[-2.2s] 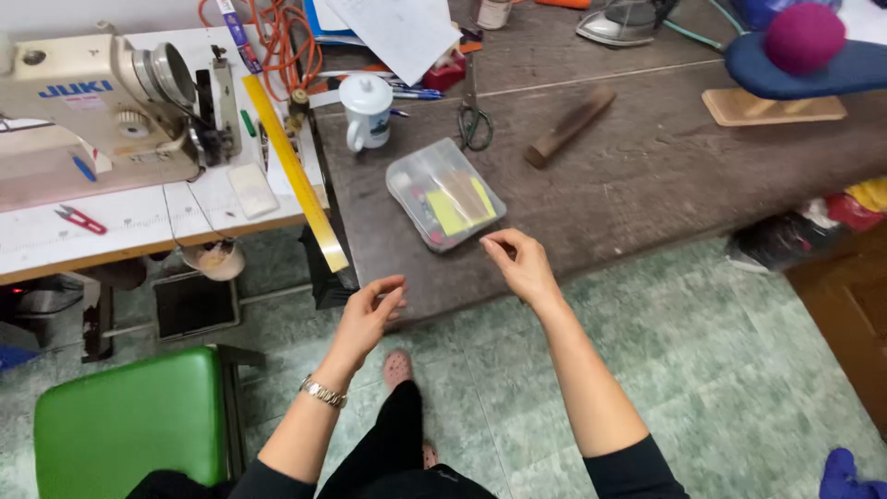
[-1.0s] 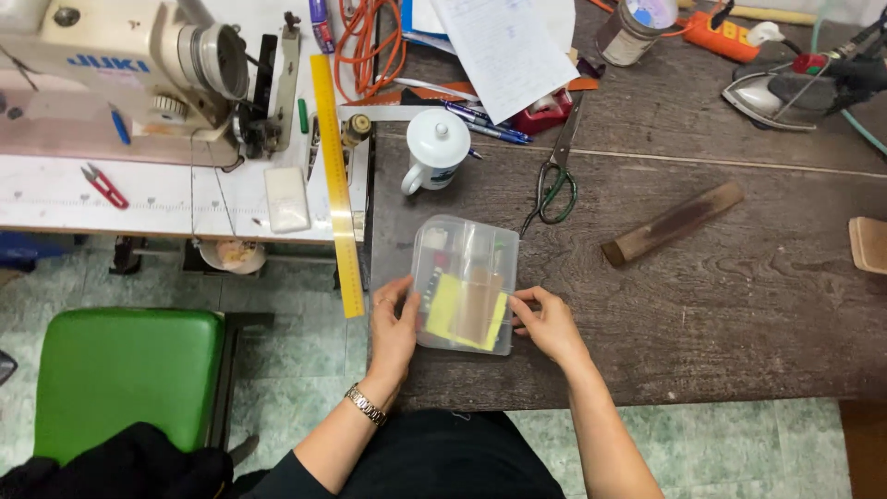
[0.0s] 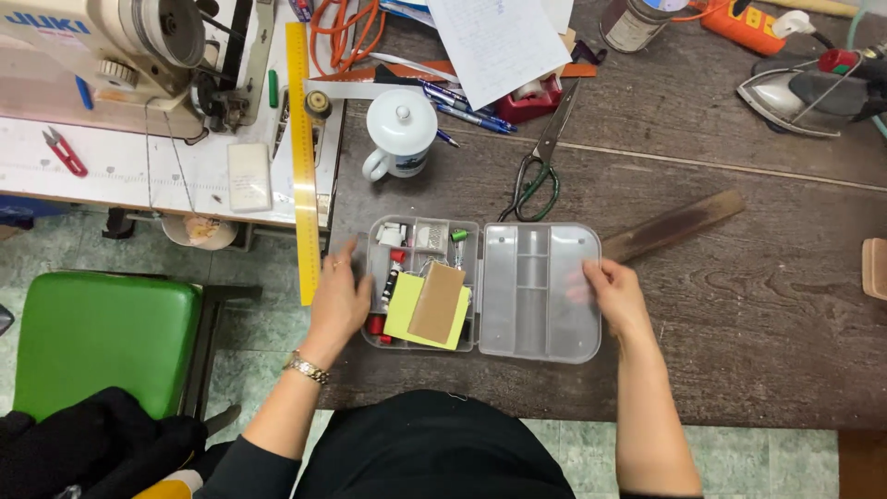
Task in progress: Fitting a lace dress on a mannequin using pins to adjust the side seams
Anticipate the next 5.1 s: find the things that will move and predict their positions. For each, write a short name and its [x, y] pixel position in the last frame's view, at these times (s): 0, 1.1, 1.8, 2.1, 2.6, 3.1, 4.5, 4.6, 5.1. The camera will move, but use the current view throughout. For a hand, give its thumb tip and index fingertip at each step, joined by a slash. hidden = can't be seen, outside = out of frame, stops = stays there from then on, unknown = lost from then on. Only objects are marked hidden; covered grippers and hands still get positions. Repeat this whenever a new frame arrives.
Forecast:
clear plastic compartment box with hinged lid: [478, 290] [497, 273] stops
small bunch of metal sewing pins: hidden hidden [459, 240] [460, 244] [457, 237] [458, 241] [413, 238] [410, 238] [402, 251]
left hand: [371, 279]/[352, 241] [396, 313]/[382, 287] [449, 213]/[488, 214] [443, 208]/[483, 205] [422, 203]/[470, 190] [420, 204]/[474, 193] [385, 210]/[427, 194] [380, 212]/[421, 194] [378, 224]/[412, 201]
right hand: [586, 264]/[580, 264] [469, 256]/[476, 259] [466, 244]/[465, 243] [483, 230]/[481, 230] [462, 259]/[467, 253] [469, 265]/[470, 264] [481, 263]/[482, 259] [478, 264]/[478, 259] [413, 273]/[422, 269]

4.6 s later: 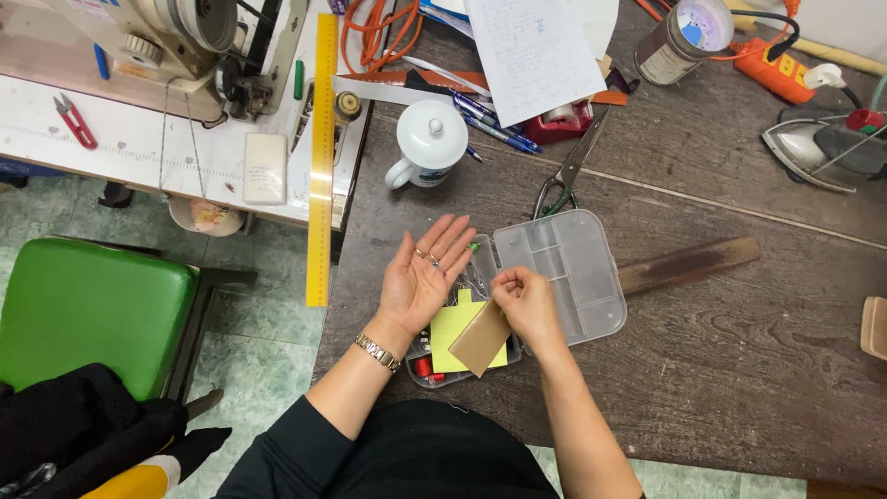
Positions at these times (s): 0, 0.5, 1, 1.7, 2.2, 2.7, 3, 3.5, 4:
small bunch of metal sewing pins: [432, 259] [404, 325] outside hidden hidden hidden hidden hidden hidden
left hand: [405, 230]/[449, 215] [404, 245]/[441, 223] [340, 305]/[365, 275] outside outside outside outside outside outside
right hand: [496, 289]/[496, 284] [434, 298]/[444, 294] [385, 352]/[394, 356] outside outside outside outside outside outside

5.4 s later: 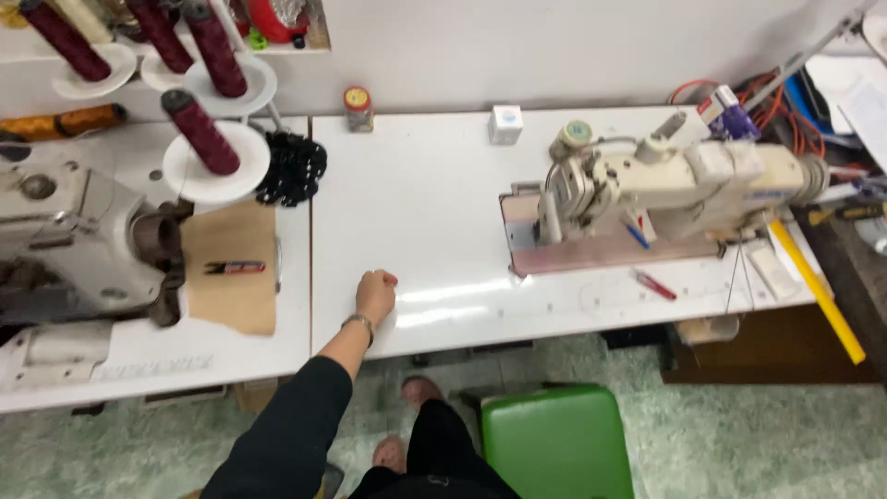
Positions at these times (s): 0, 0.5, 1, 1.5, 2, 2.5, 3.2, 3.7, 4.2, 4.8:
left hand: [389, 288]/[394, 286] [402, 275]/[405, 253] [271, 357]/[273, 344] unknown

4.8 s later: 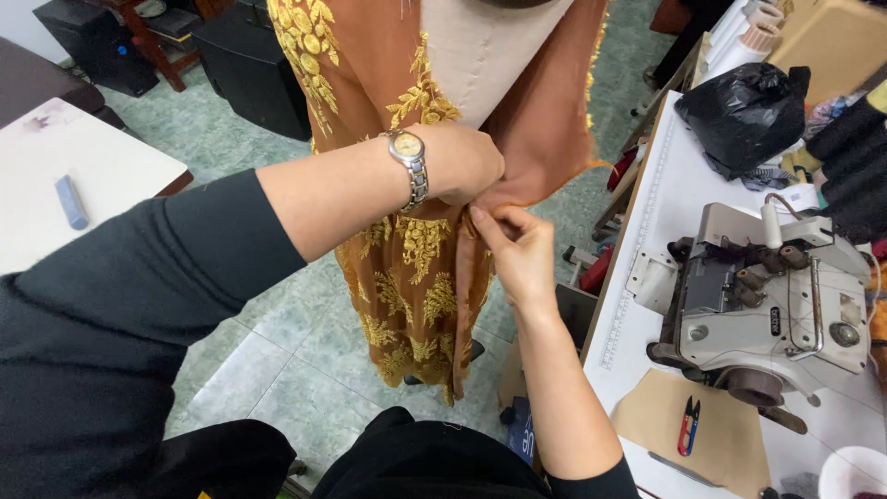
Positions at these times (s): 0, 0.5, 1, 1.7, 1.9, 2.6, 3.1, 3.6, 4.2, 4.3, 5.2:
brown dress with gold lace: [430, 215] [422, 219] [421, 218] [415, 220] [414, 220] [415, 223] [417, 222] [452, 253] [424, 224] stops
left hand: [459, 187]/[465, 186] [461, 187]/[460, 180] [458, 186]/[457, 177] [460, 185]/[458, 179] [459, 184]/[458, 178] [473, 197]/[457, 180] [448, 201]/[441, 189] [488, 250]/[488, 240] [433, 192]/[411, 180] [429, 190]/[409, 180] [459, 181]/[463, 176]
right hand: [473, 211]/[478, 220] [467, 215]/[465, 215] [472, 218]/[471, 217] [446, 217]/[449, 212] [445, 213]/[443, 208] [453, 213]/[451, 205] [573, 289]/[569, 288] outside outside outside [475, 217]/[468, 209]

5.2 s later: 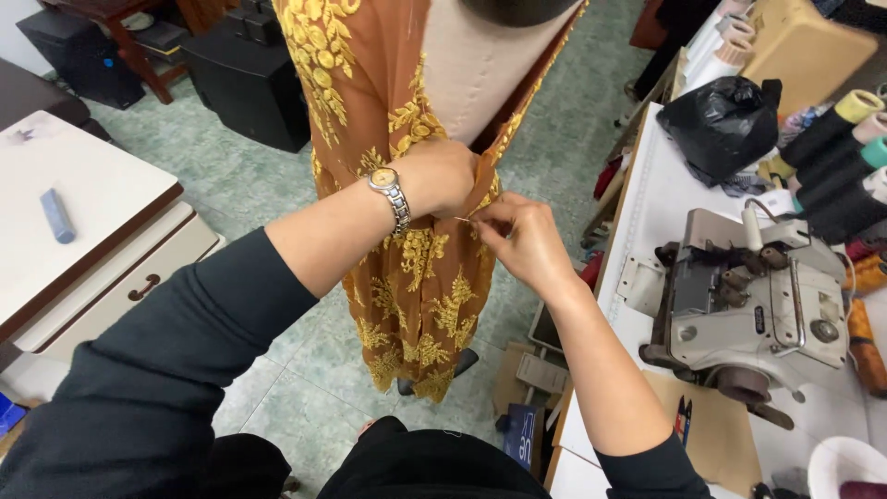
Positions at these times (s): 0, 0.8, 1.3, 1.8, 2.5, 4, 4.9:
brown dress with gold lace: [423, 233] [420, 233] [414, 233] [413, 232] [415, 231] [414, 215] [409, 229]
left hand: [462, 192]/[465, 188] [453, 208]/[456, 189] [447, 208]/[454, 188] [447, 202]/[447, 188] [433, 214]/[455, 202] [459, 75]/[439, 88] [511, 115]/[502, 110]
right hand: [478, 227]/[471, 220] [469, 227]/[467, 226] [465, 224]/[465, 219] [464, 213]/[460, 213] [464, 208]/[465, 216] [567, 117]/[562, 120] [508, 163]/[505, 181]

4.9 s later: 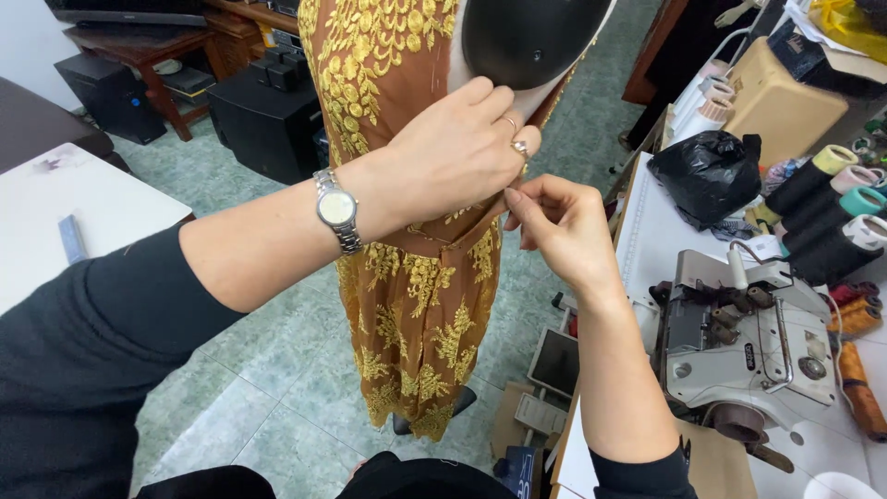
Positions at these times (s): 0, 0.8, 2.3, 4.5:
brown dress with gold lace: [420, 247] [420, 241] [413, 233] [463, 247]
left hand: [510, 155]/[502, 150] [476, 164]/[510, 126] [498, 186]/[500, 158] [464, 171]/[483, 169]
right hand: [507, 194]/[504, 210] [495, 184]/[492, 195] [500, 179]/[495, 160] outside

